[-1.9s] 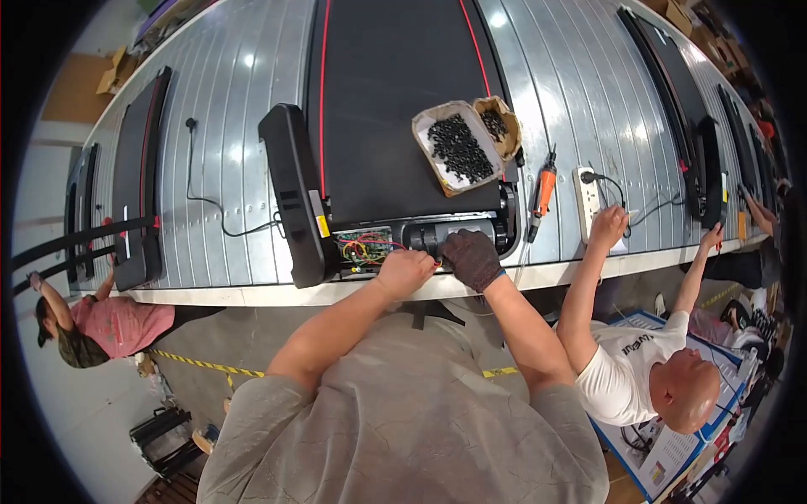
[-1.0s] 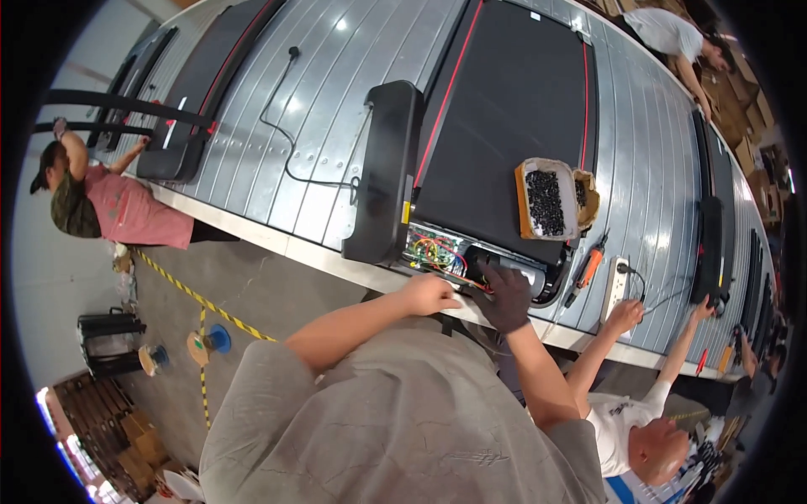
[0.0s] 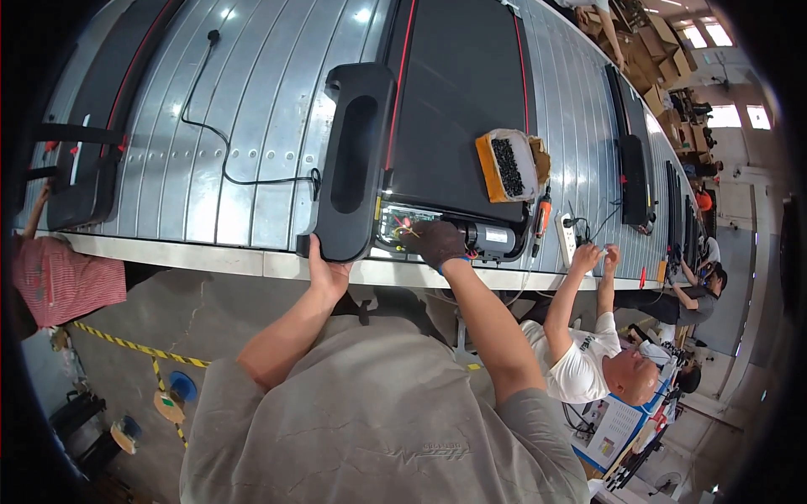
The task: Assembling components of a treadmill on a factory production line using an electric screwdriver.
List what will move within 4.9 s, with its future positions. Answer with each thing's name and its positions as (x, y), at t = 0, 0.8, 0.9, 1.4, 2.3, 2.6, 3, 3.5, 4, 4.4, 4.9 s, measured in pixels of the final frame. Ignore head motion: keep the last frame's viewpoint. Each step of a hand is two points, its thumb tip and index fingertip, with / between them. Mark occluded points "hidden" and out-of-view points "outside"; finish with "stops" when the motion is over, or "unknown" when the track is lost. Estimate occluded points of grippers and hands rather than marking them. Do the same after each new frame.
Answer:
black plastic motor cover: (352, 161) (376, 167) (392, 166) (462, 229) (465, 260) (469, 256) (462, 231) (453, 235) (465, 250) stops
orange electric screwdriver: (543, 217) (543, 217) (543, 217) (543, 217) (543, 217) (543, 217) (543, 217) (543, 217) (543, 217) (539, 214) (536, 233)
left hand: (313, 233)/(335, 227) (306, 248)/(323, 236) (306, 248)/(325, 234) (303, 222)/(313, 216) (376, 262)/(338, 233) (378, 249)/(332, 223) (369, 188)/(341, 194) (373, 187)/(340, 188) (386, 187)/(359, 207) (422, 191)/(413, 182) (486, 180)/(485, 179)
right hand: (404, 243)/(413, 238) (403, 241)/(405, 239) (402, 242)/(401, 242) (517, 241)/(507, 224) (546, 282)/(534, 274) (540, 276)/(529, 266) (513, 218)/(523, 221) (514, 213)/(524, 219) (520, 219)/(530, 226) (531, 223)/(537, 223) (529, 245)/(528, 240)

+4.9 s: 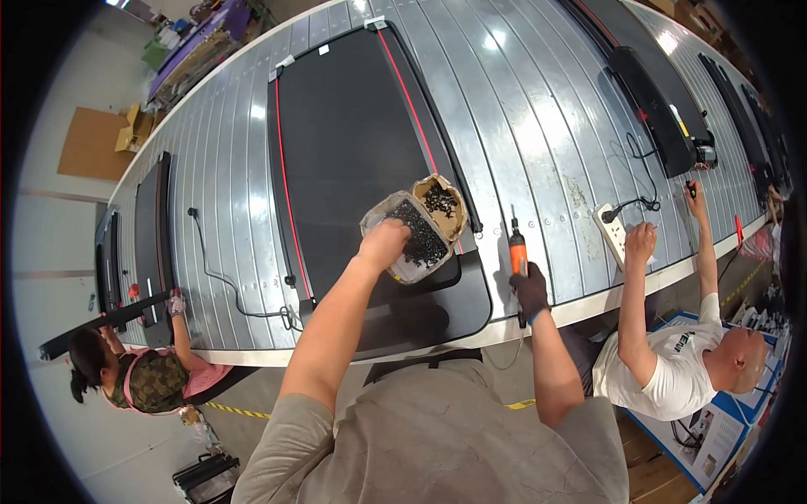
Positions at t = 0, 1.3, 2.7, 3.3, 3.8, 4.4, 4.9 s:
orange electric screwdriver: (518, 258) (357, 414) (447, 395) (426, 375) (354, 376) (268, 369) (264, 352)
left hand: (403, 240)/(405, 238) (324, 366)/(328, 370) (414, 222)/(412, 218) (392, 270)/(396, 268) (324, 318)/(330, 324) (243, 321)/(248, 323) (247, 301)/(252, 303)
right hand: (512, 279)/(516, 268) (353, 431)/(370, 415) (427, 399)/(443, 398) (408, 386)/(426, 374) (344, 392)/(366, 376) (264, 383)/(278, 372) (257, 365)/(275, 356)

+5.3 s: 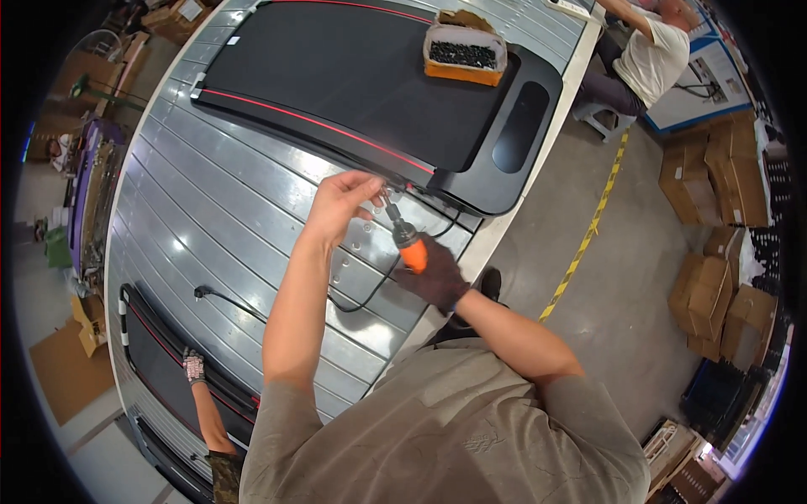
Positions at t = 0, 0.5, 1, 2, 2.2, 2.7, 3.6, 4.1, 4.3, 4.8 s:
orange electric screwdriver: (412, 251) (398, 250) (396, 253) (409, 272) (412, 276) (523, 239) (543, 220) (572, 239) (560, 253) (540, 237)
left hand: (378, 182)/(383, 185) (421, 201)/(426, 204) (417, 200)/(423, 204) (504, 165)/(497, 134) (471, 89)/(471, 83) (451, 80)/(450, 77) (500, 158)/(505, 164) (531, 197)/(531, 199) (516, 219)/(519, 220) (487, 212)/(489, 211)
right hand: (396, 275)/(410, 249) (377, 250)/(386, 247) (375, 254)/(386, 249) (383, 287)/(388, 275) (390, 285)/(392, 286) (495, 243)/(510, 234) (541, 244)/(549, 224) (577, 260)/(569, 239) (567, 273)/(559, 253) (551, 260)/(545, 242)

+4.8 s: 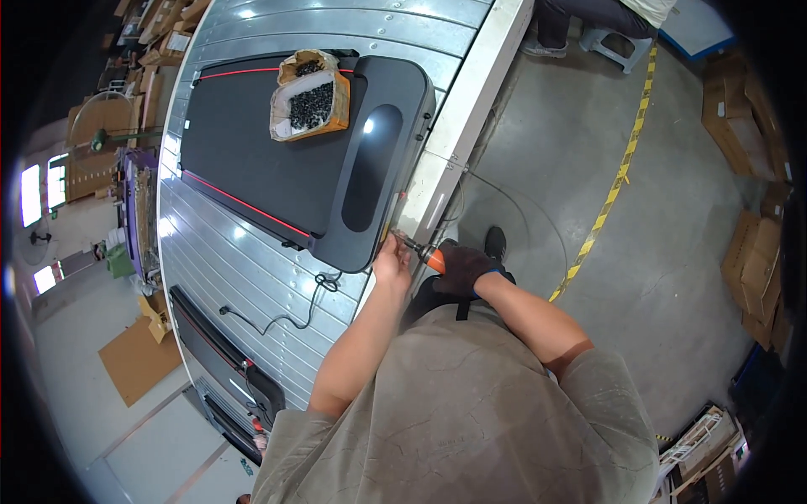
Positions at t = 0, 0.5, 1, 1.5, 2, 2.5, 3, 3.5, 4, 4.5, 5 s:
orange electric screwdriver: (434, 258) (436, 260) (439, 254) (464, 247) (426, 217) (458, 213) (461, 185) (461, 176) (461, 172) (460, 175) (453, 174)
left hand: (390, 234)/(395, 231) (375, 211)/(356, 186) (363, 187)/(350, 167) (314, 123)/(312, 120) (358, 166)/(369, 161) (388, 169)/(395, 172) (412, 157)/(419, 152) (412, 162)/(414, 152) (407, 145)/(390, 111) (405, 172)/(391, 127) (300, 144)/(295, 138)
right hand: (440, 284)/(447, 259) (444, 279)/(447, 260) (440, 277)/(449, 252) (447, 270)/(467, 248) (415, 248)/(430, 219) (450, 242)/(465, 212) (463, 211)/(469, 189) (466, 199)/(472, 179) (469, 193)/(468, 172) (468, 190)/(469, 178) (463, 199)/(463, 178)

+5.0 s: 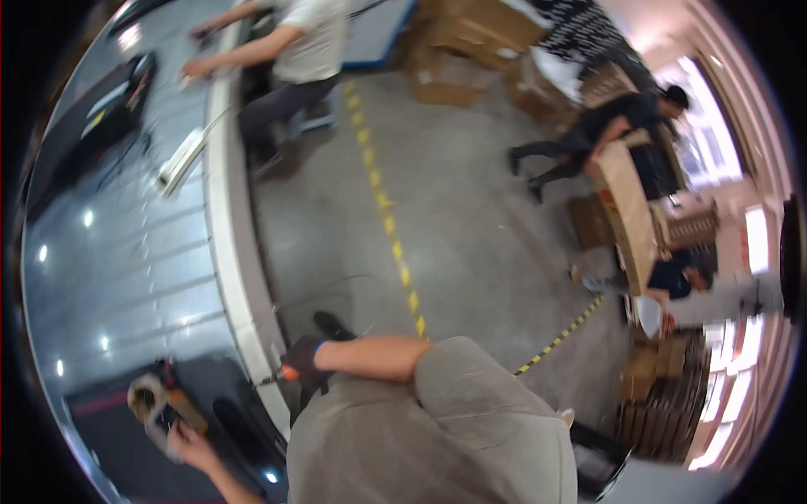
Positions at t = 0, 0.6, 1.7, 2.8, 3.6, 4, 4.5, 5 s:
orange electric screwdriver: (289, 372) (295, 360) (170, 313) (169, 320) (172, 323) (162, 329) (172, 248) (250, 153)
two-compartment cardboard box of screws: (164, 413) (164, 413) (164, 413) (164, 413) (164, 413) (164, 413) (182, 443) (193, 444)
left hand: (188, 418)/(181, 415) (186, 413)/(183, 415) (193, 379)/(195, 367) (212, 361)/(212, 364) (188, 374)/(177, 370) (184, 354)/(174, 356) (204, 412)/(210, 424) (230, 455)/(225, 453)
right hand: (308, 383)/(297, 368) (306, 372)/(299, 349) (221, 313)/(206, 303) (199, 306)/(196, 312) (194, 305)/(196, 315) (194, 292)/(181, 305) (220, 232)/(196, 219) (290, 176)/(275, 154)

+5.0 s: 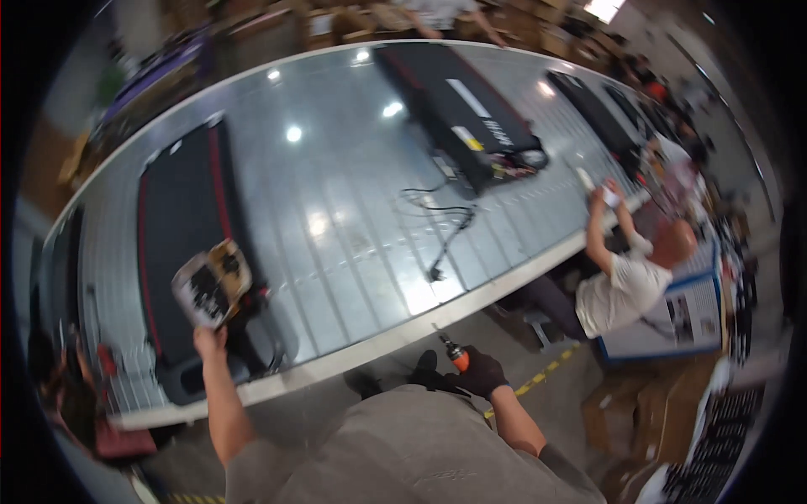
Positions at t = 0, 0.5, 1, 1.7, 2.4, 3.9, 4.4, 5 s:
orange electric screwdriver: (459, 358) (538, 362) (584, 348) (577, 301) (577, 196) (580, 183) stops
two-compartment cardboard box of screws: (212, 285) (357, 245) (506, 210) (533, 176) stops
bundle of colored wires: (507, 168) (507, 168) (507, 168) (507, 168) (507, 168) (559, 219) (551, 220) (552, 217)
left hand: (209, 319)/(209, 314) (304, 321)/(309, 320) (467, 224)/(469, 223) (499, 222)/(503, 217) (453, 230)/(453, 236) (549, 248)/(540, 247) (546, 245)/(542, 246) (544, 242)/(542, 237)
right hand: (448, 377)/(464, 353) (508, 376)/(510, 353) (556, 363)/(562, 351) (563, 322)/(569, 317) (561, 212)/(566, 208) (557, 246)/(556, 237) (555, 237)/(553, 232) (556, 238)/(550, 231)

